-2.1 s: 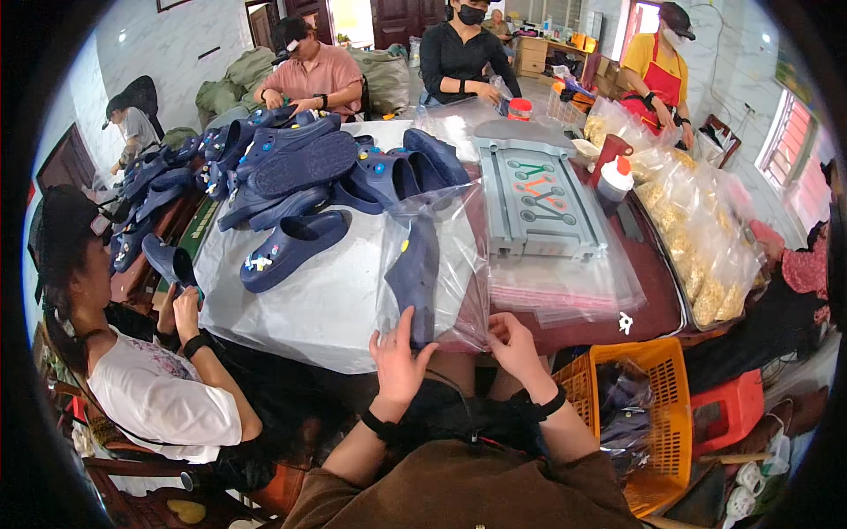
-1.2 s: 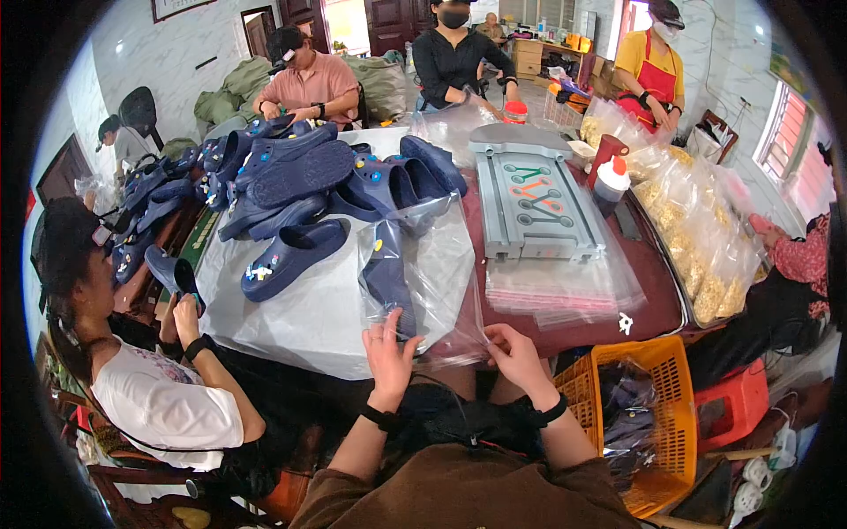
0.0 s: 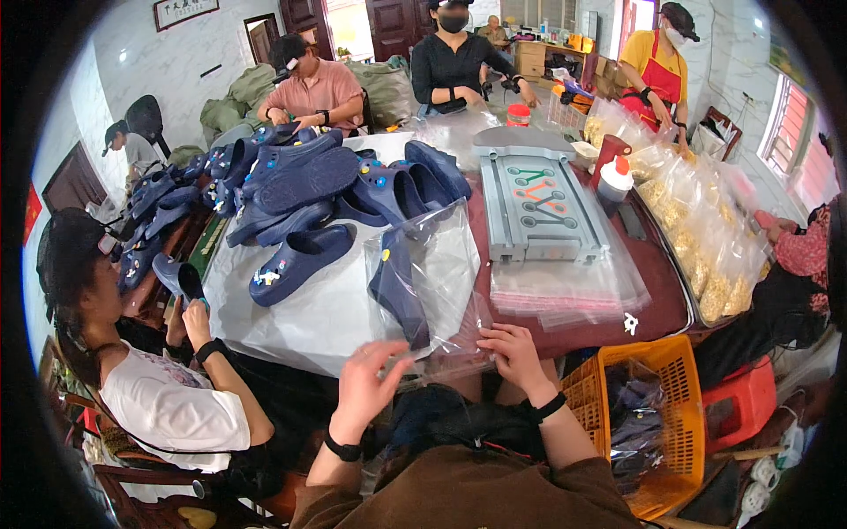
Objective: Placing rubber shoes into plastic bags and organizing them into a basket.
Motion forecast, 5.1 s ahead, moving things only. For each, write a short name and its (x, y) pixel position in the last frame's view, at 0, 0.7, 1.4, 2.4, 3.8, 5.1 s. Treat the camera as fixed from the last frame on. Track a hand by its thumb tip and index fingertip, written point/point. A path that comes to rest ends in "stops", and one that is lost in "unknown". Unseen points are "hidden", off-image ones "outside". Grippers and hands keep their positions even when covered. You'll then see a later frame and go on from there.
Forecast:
navy clog with flower charms: (388, 192) (390, 191) (402, 176) (483, 289) (530, 370) (495, 301)
left hand: (412, 362)/(407, 349) (424, 214)/(410, 206) (411, 217)/(417, 199) (454, 344)/(458, 306) (435, 319)/(439, 293) (435, 309)/(438, 302)
right hand: (497, 353)/(482, 343) (498, 360)/(481, 347) (495, 356)/(482, 346) (509, 342)/(516, 317) (616, 393)/(596, 360) (526, 351)/(546, 320)

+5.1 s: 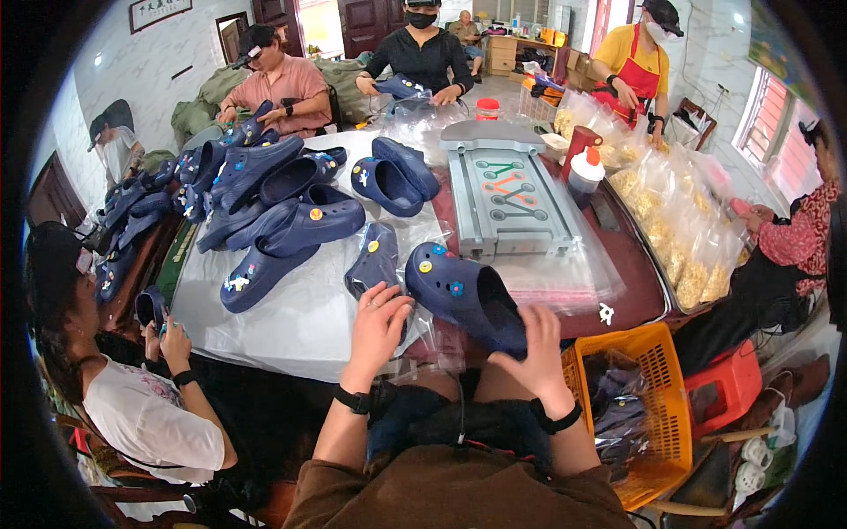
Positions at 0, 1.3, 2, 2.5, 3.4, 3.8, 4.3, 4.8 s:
clear plastic bag: (401, 291) (405, 279) (408, 260) (397, 276) (435, 275) (410, 277) stops
navy clog with yellow and white charms: (375, 267) (375, 267) (373, 270) (356, 286) (405, 298) (376, 281) stops
navy clog with flower charms: (466, 298) (495, 345) (474, 332) (468, 340) (474, 311) (432, 302) stops
left hand: (406, 307)/(409, 300) (409, 304)/(415, 292) (434, 284)/(442, 257) (438, 313)/(444, 286) (445, 354)/(415, 304) (413, 351)/(386, 311) (456, 383)/(459, 346) (459, 380)/(461, 345)
right hand: (501, 347)/(520, 314) (529, 414)/(550, 390) (486, 402)/(506, 388) (491, 371)/(494, 363) (490, 380)/(505, 360) (446, 354)/(462, 339) (470, 340)/(484, 316) (484, 318)/(486, 315)

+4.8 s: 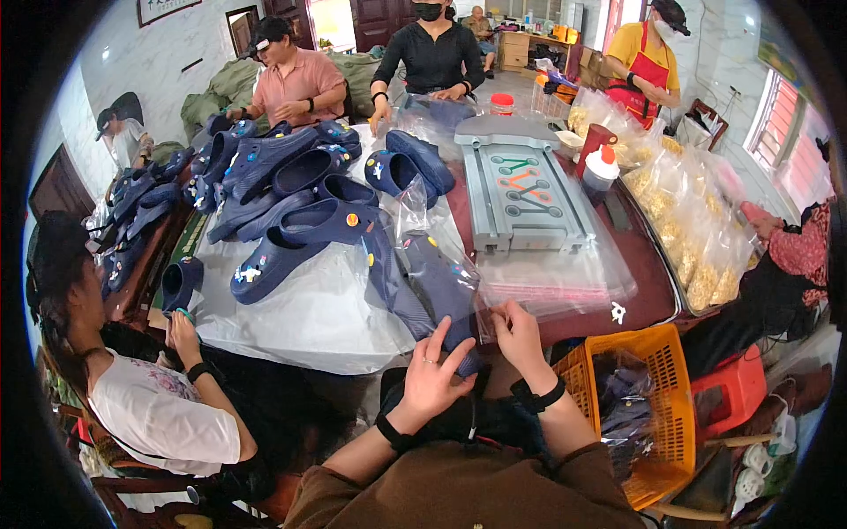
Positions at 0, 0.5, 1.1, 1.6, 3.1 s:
clear plastic bag: (423, 271) (427, 270) (426, 267) (420, 282) (439, 282)
navy clog with yellow and white charms: (389, 278) (392, 279) (396, 284) (388, 288) (414, 281)
navy clog with flower charms: (442, 298) (442, 300) (436, 276) (426, 283) (460, 282)
left hand: (470, 376)/(473, 341) (471, 385)/(467, 342) (454, 362)/(445, 347) (439, 363)/(436, 344) (420, 335)/(394, 300)
right hand: (497, 314)/(499, 311) (493, 322)/(495, 319) (489, 333)/(493, 328) (485, 336)/(482, 327) (461, 366)/(484, 304)

